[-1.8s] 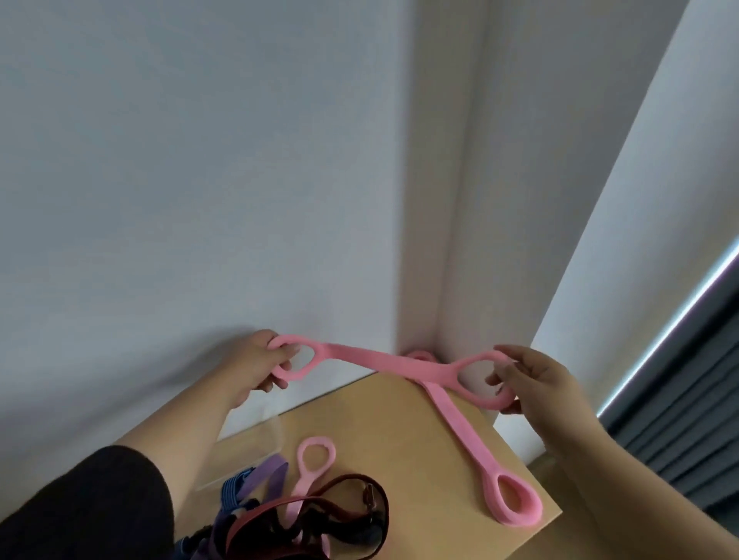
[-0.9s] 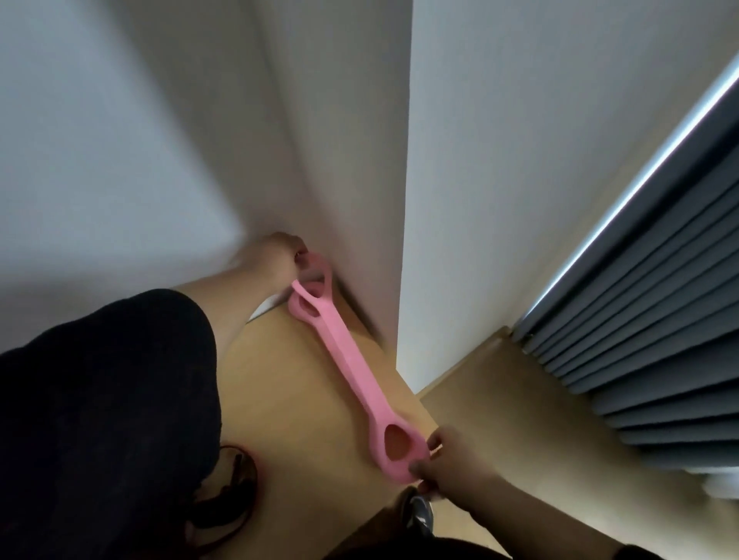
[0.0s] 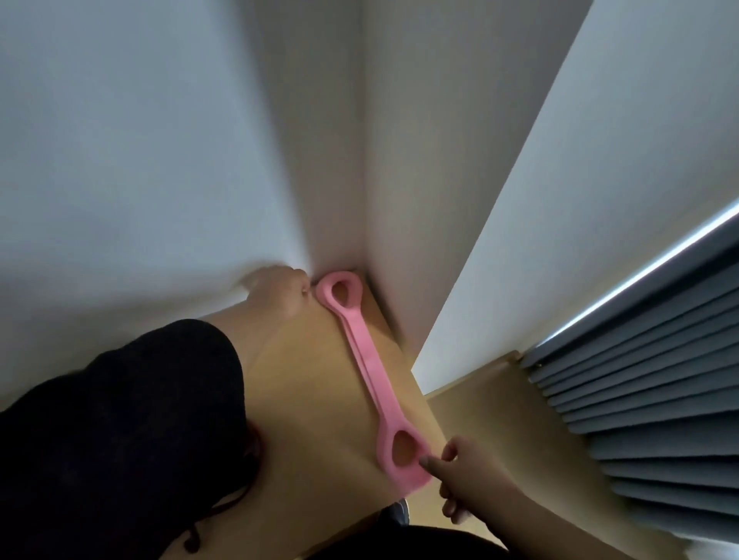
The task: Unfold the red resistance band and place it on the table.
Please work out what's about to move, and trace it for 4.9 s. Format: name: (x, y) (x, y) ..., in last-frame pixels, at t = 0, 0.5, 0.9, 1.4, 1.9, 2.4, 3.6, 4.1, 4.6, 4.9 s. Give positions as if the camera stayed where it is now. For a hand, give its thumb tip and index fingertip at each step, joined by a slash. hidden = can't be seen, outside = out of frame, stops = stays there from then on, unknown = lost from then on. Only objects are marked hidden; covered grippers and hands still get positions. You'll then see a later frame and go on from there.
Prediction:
pink figure-eight resistance band: (159, 443) (159, 443) (159, 443) (154, 475) (52, 433) (55, 413) (345, 361) (369, 363) stops
tangle of black and purple bands: (35, 549) (35, 549) outside outside (89, 555) (119, 512) stops
left hand: (302, 293)/(303, 291) (170, 386)/(173, 382) (123, 479)/(119, 482) (95, 515)/(105, 479) (61, 483)/(58, 478) outside (278, 247)/(287, 245) (334, 248)/(340, 247) (339, 280)/(340, 282) (317, 298)/(327, 293)
right hand: (421, 466)/(445, 470) (308, 431)/(321, 429) (171, 442)/(176, 435) (133, 486)/(163, 460) outside/(18, 455) (66, 422)/(94, 432) (397, 475)/(405, 476) (425, 456)/(427, 452) (417, 450)/(426, 439) (414, 436)/(421, 424)

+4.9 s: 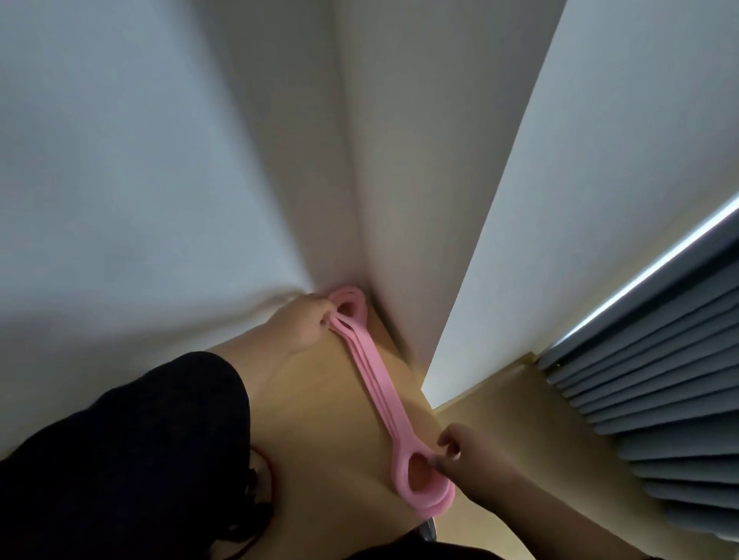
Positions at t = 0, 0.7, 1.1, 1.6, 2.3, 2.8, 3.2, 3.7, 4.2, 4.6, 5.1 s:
pink figure-eight resistance band: (382, 388) (301, 462) stops
red striped band with hooks: (268, 468) (268, 468) (215, 459) (4, 532) outside outside outside (1, 476) outside outside outside
blue striped band with hooks: (56, 539) (56, 539) (56, 539) (56, 539) (100, 502) outside outside outside outside outside hidden
tangle of black and purple bands: (142, 551) (142, 551) outside outside outside outside outside outside outside outside outside
left hand: (322, 322)/(331, 316) (136, 509)/(149, 503) outside outside/(71, 541) (14, 525)/(50, 541) outside outside (42, 514)/(37, 506) (47, 513)/(6, 521) outside outside
right hand: (428, 458)/(435, 445) (289, 458)/(294, 437) (257, 474)/(271, 469) (54, 504)/(44, 510) outside outside (82, 552)/(54, 557) (81, 537)/(71, 519) (88, 518)/(57, 523) (77, 530)/(63, 522) outside

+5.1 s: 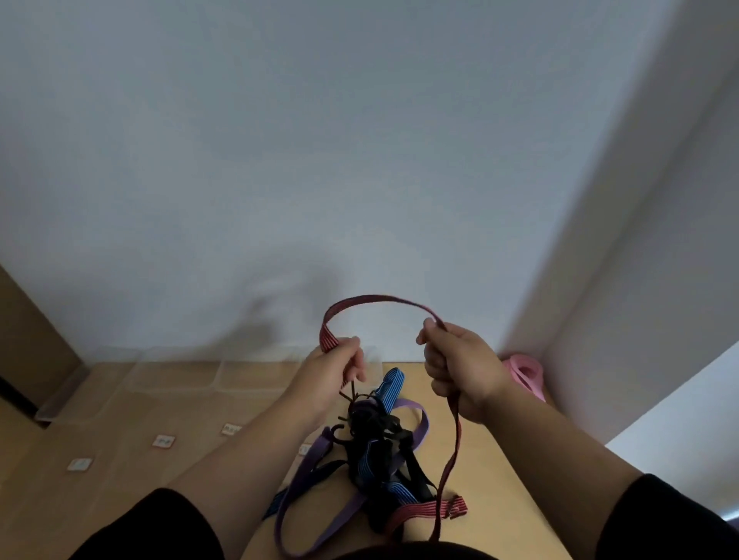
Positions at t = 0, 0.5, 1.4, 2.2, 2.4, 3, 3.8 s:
red striped band with hooks: (387, 299) (461, 339) (526, 438) (615, 518) outside (704, 523) (686, 513)
left hand: (355, 343)/(364, 368) (453, 466)/(431, 470) (528, 381)/(548, 389) (560, 473)/(557, 496) outside outside outside/(648, 558)
right hand: (427, 323)/(421, 343) (480, 276)/(490, 298) (529, 499)/(532, 478) (670, 510)/(666, 542) (706, 456)/(694, 441) outside (728, 434)/outside

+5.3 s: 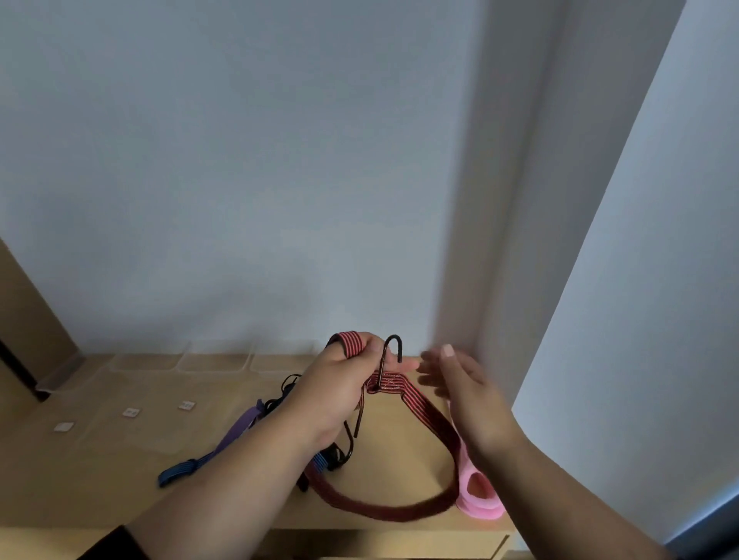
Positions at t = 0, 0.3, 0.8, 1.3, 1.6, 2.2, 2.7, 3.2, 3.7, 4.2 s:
red striped band with hooks: (404, 462) (387, 478) (332, 441) (356, 480) (344, 503) (321, 444) (321, 415) (338, 412) (359, 423) (383, 410)
left hand: (379, 341)/(391, 365) (381, 337)/(396, 358) (362, 330)/(383, 389) (372, 355)/(383, 429) (381, 448)/(346, 450) (315, 430)/(301, 451) (283, 420)/(271, 434) (252, 430)/(257, 447) (306, 506)/(315, 504) (376, 391)/(366, 418)
right hand: (445, 343)/(422, 360) (382, 391)/(388, 342) (403, 382)/(383, 383) (332, 453)/(333, 417) (343, 431)/(340, 390) (313, 448)/(329, 433) (329, 424)/(346, 425) (366, 425)/(379, 418) (376, 390)/(384, 392) (396, 410)/(407, 434)

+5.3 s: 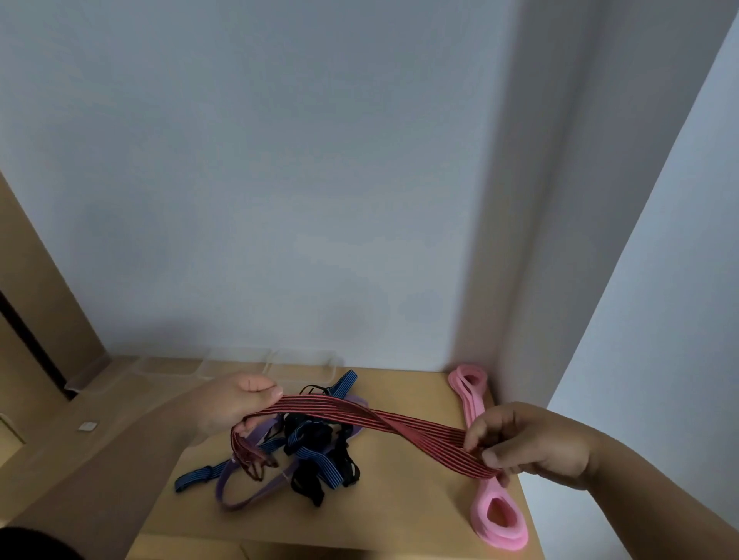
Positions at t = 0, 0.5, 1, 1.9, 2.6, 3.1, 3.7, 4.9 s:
red striped band with hooks: (352, 413) (355, 418) (372, 434) (411, 377) (403, 378) (381, 371) (416, 401) (439, 407)
left hand: (283, 387)/(267, 419) (290, 402)/(272, 429) (302, 469)/(295, 476) (409, 390)/(420, 405) (405, 294)/(419, 303) (381, 312)/(387, 320) (420, 360)/(418, 356) (431, 368)/(418, 371)
right hand: (487, 470)/(468, 459) (496, 445)/(483, 428) (472, 360)/(461, 364) (484, 362)/(472, 350) (411, 400)/(382, 428) (374, 398)/(370, 413) (415, 441)/(409, 460) (439, 437)/(457, 441)

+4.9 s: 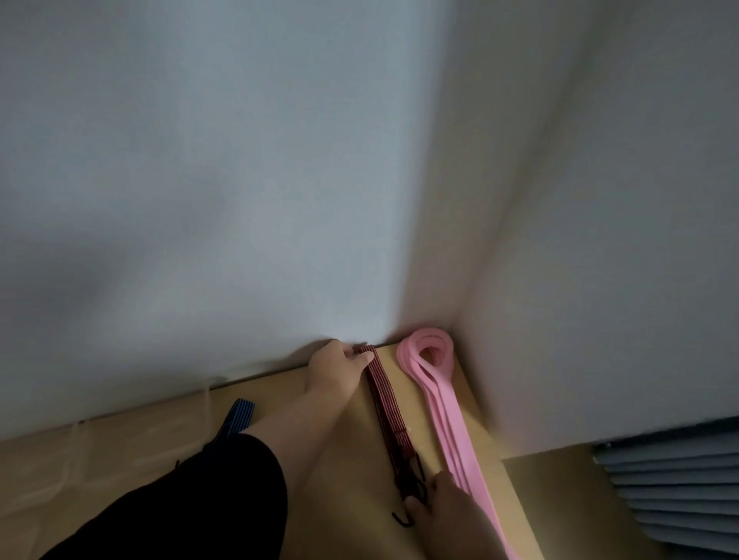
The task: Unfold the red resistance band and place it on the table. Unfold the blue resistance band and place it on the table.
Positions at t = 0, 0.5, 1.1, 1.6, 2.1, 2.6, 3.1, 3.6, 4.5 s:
blue striped band with hooks: (237, 418) (237, 418) (237, 418) (217, 437) (151, 471) (129, 530) (126, 452) outside (103, 307)
tangle of black and purple bands: (259, 517) (259, 517) (259, 517) (228, 534) outside outside stops
left hand: (368, 351)/(349, 353) (275, 410)/(274, 420) (103, 522)/(100, 522) (139, 521)/(139, 497) outside outside outside outside outside
right hand: (403, 488)/(428, 471) (321, 514)/(342, 480) (227, 466)/(226, 478) (185, 459)/(176, 471) (63, 443)/(42, 457) (43, 416)/(46, 463) outside unknown

